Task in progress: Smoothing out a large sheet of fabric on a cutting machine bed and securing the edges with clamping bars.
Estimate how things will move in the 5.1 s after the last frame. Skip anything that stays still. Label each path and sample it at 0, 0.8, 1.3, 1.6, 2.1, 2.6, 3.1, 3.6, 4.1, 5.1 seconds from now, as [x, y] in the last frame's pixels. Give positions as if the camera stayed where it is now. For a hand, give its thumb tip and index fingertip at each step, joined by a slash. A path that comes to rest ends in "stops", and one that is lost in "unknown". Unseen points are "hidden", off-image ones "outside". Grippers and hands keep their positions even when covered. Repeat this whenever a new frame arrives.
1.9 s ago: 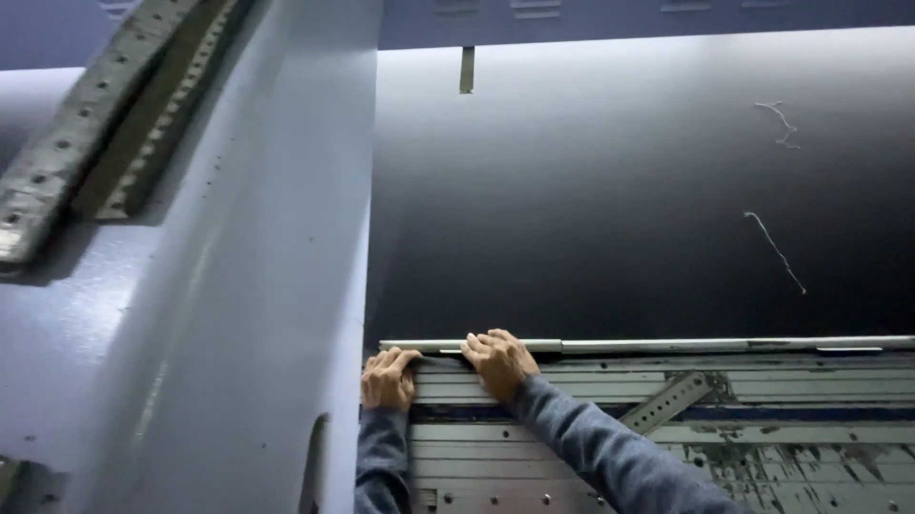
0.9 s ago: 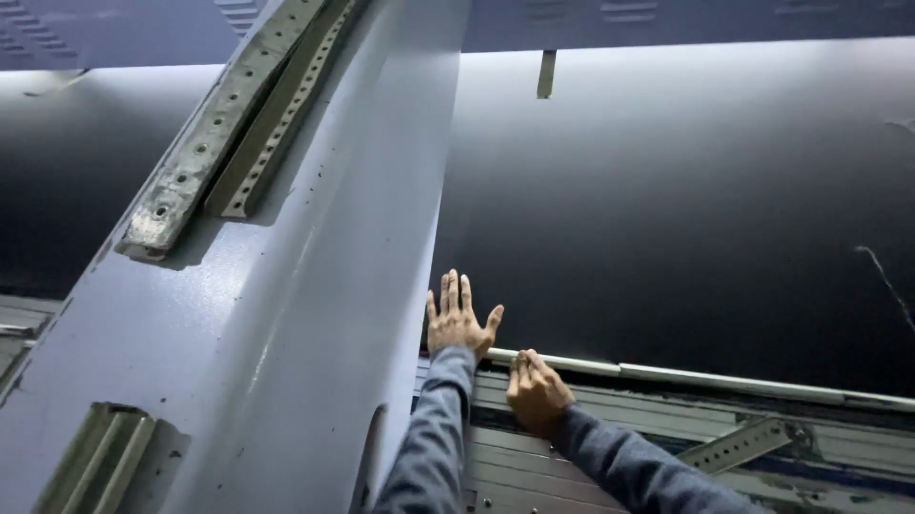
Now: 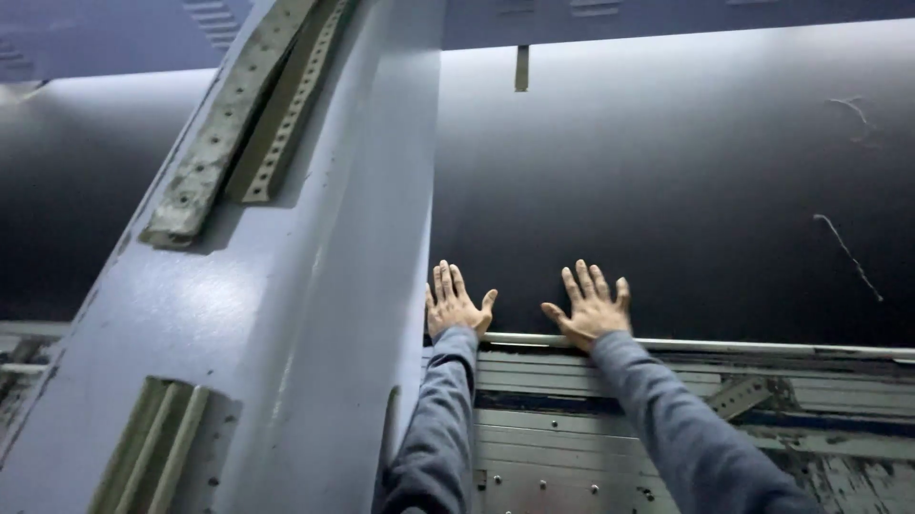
white clamping bar: [526, 340] [519, 362] [519, 362] [519, 362] [519, 362] [519, 362] [519, 362] [519, 362] [519, 362] [532, 283]
left hand: [499, 296]/[455, 271] [562, 366]/[524, 325] [576, 438]/[560, 389] outside outside outside outside outside [596, 451]/[576, 408] [497, 319]/[486, 290]
right hand: [551, 306]/[574, 275] [568, 324]/[593, 285] [598, 438]/[600, 383] outside/[573, 492] outside outside outside outside [653, 485]/[658, 423] [530, 293]/[521, 284]

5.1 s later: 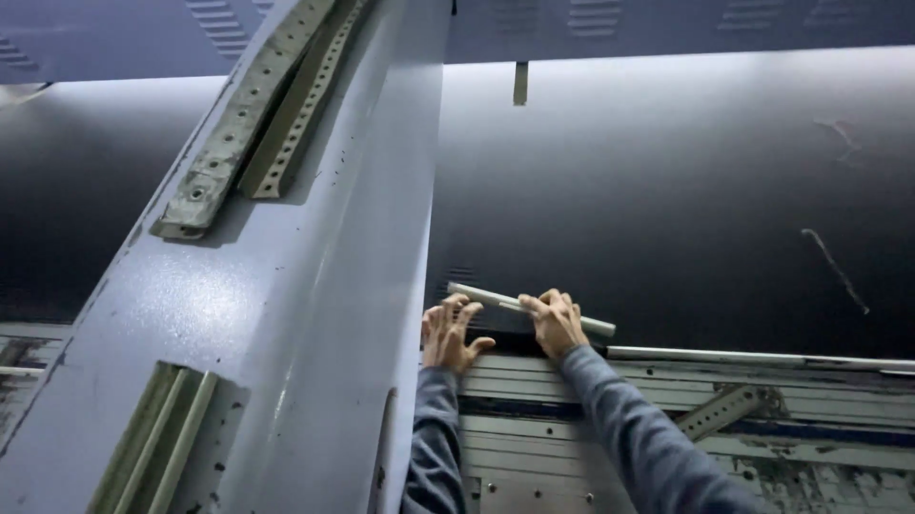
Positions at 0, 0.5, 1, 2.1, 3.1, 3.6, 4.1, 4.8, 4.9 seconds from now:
white clamping bar: [530, 308] [519, 310] [519, 310] [512, 333] [507, 350] [510, 358] [510, 353] [524, 351] [505, 373]
left hand: [494, 344]/[483, 314] [486, 359]/[483, 346] [485, 353]/[476, 333] [453, 364]/[462, 353] [468, 313]/[468, 305] [484, 291]/[450, 276] [485, 290]/[452, 273] [496, 307]/[463, 283] [503, 311]/[474, 287]
right hand: [528, 318]/[518, 308] [492, 360]/[496, 344] [498, 350]/[494, 346] [502, 337]/[489, 331] [499, 368]/[494, 359] [503, 367]/[500, 355] [508, 290]/[517, 306] [543, 316]/[582, 289] [543, 313]/[583, 287]

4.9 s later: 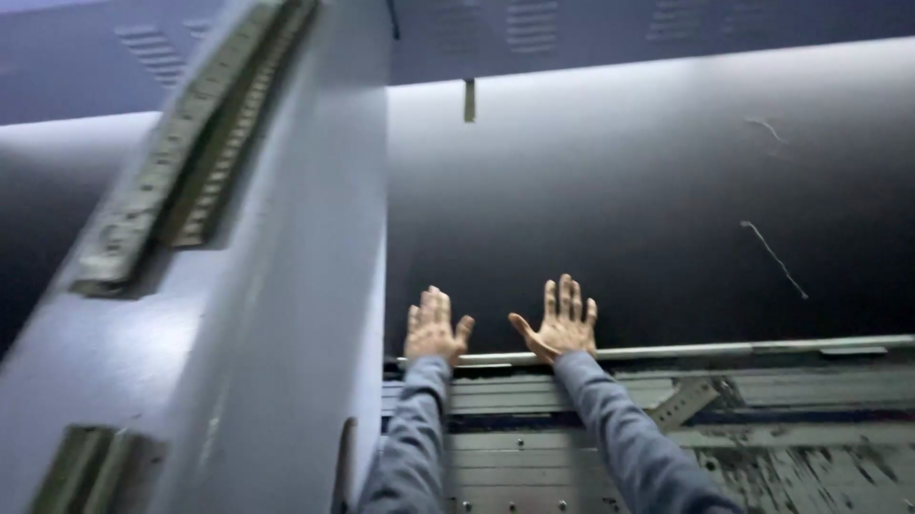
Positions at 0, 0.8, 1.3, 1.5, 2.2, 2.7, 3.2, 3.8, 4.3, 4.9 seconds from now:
left hand: [472, 314]/[442, 293] [563, 459]/[528, 426] outside outside outside outside outside outside outside outside
right hand: [510, 312]/[547, 282] [568, 478]/[564, 411] outside outside outside outside outside outside outside outside

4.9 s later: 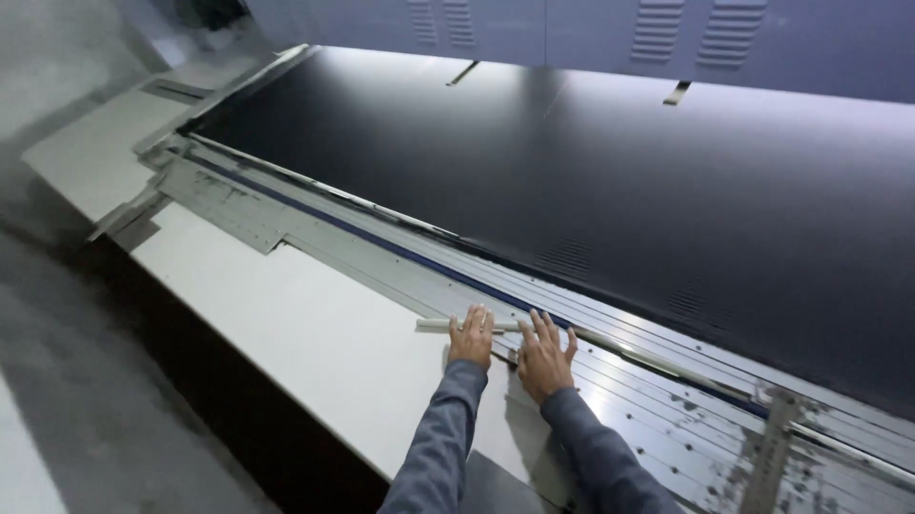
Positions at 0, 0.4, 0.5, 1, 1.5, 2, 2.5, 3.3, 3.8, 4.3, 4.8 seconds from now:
white clamping bar: [479, 327] [494, 302] [524, 296] [552, 236] [553, 241] [553, 241] [553, 241] [518, 262] [512, 254] [507, 240] [511, 260]
left hand: [484, 355]/[490, 325] [491, 307]/[493, 300] [504, 289]/[506, 280] [536, 278]/[528, 270] [542, 265]/[534, 264] [549, 274]/[558, 271] [544, 287]/[554, 275] [547, 305]/[549, 300] [513, 228]/[512, 208] [509, 213]/[501, 196] [513, 212]/[505, 197]
right hand: [521, 361]/[520, 332] [498, 308]/[495, 297] [520, 295]/[517, 282] [555, 244]/[546, 229] [549, 274]/[562, 259] [562, 279]/[565, 273] [570, 249]/[572, 248] [511, 239]/[540, 220] [511, 239]/[538, 218] [511, 225]/[539, 205] [513, 228]/[539, 211]

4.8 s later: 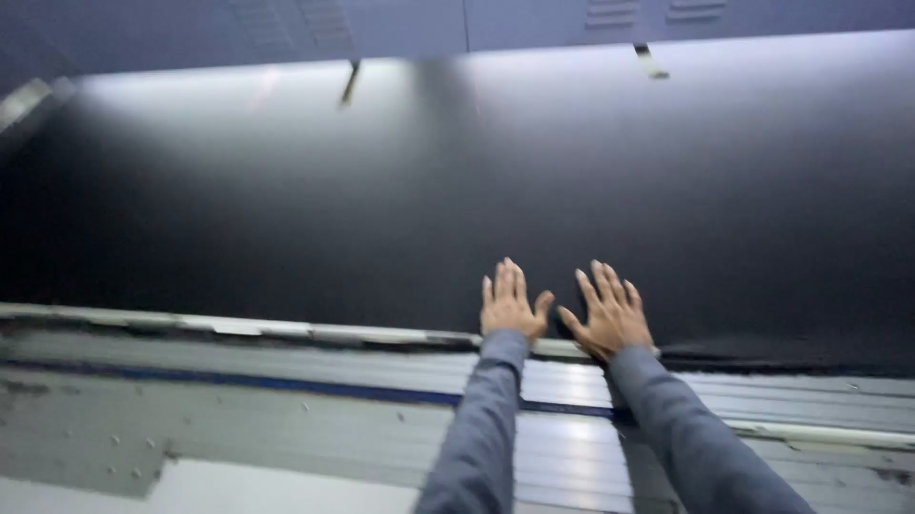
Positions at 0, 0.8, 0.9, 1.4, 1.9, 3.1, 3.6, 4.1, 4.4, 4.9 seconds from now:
white clamping bar: [822, 434] [822, 434] [822, 434] [800, 424] [838, 285] [780, 290] [780, 290] [762, 346] [770, 352] [771, 368]
left hand: [544, 282]/[509, 255] [476, 271]/[452, 250] [475, 274]/[454, 253] [508, 277]/[491, 256] [752, 360]/[732, 333] [786, 344]/[795, 334] [791, 364]/[805, 346] [808, 379]/[815, 367] [811, 385]/[814, 381] [767, 303]/[709, 263]
right hand: [549, 303]/[569, 263] [553, 293]/[565, 264] [580, 308]/[582, 277] [833, 435]/[818, 416] [854, 329]/[848, 298] [838, 358]/[837, 344] [823, 274]/[804, 255] [752, 327]/[762, 273] [760, 326]/[768, 276] [756, 319]/[769, 270]

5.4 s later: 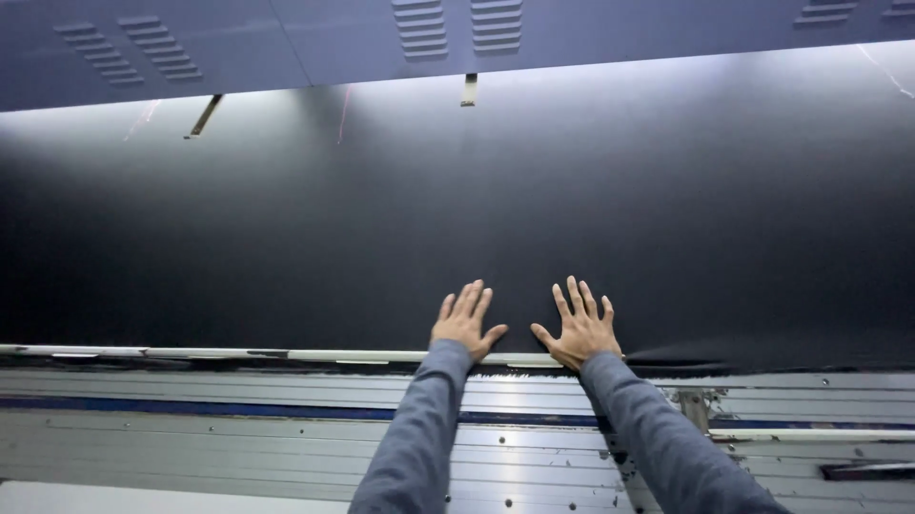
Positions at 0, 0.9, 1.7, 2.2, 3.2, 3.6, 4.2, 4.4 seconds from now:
white clamping bar: [815, 435] [815, 435] [804, 432] [869, 324] [719, 301] [719, 301] [719, 301] [706, 325]
left hand: [509, 326]/[485, 292] [508, 319]/[477, 291] [686, 365]/[663, 334] [730, 366]/[715, 348] [743, 346]/[728, 339] [754, 350]/[758, 344] [766, 369]/[771, 357] [765, 377]/[769, 356]
right hand: [532, 326]/[554, 290] [552, 324]/[573, 289] [821, 441]/[811, 418] [865, 349]/[861, 320] [794, 345]/[786, 337] [806, 354]/[809, 357] [792, 278]/[788, 279] [728, 300]/[738, 262]

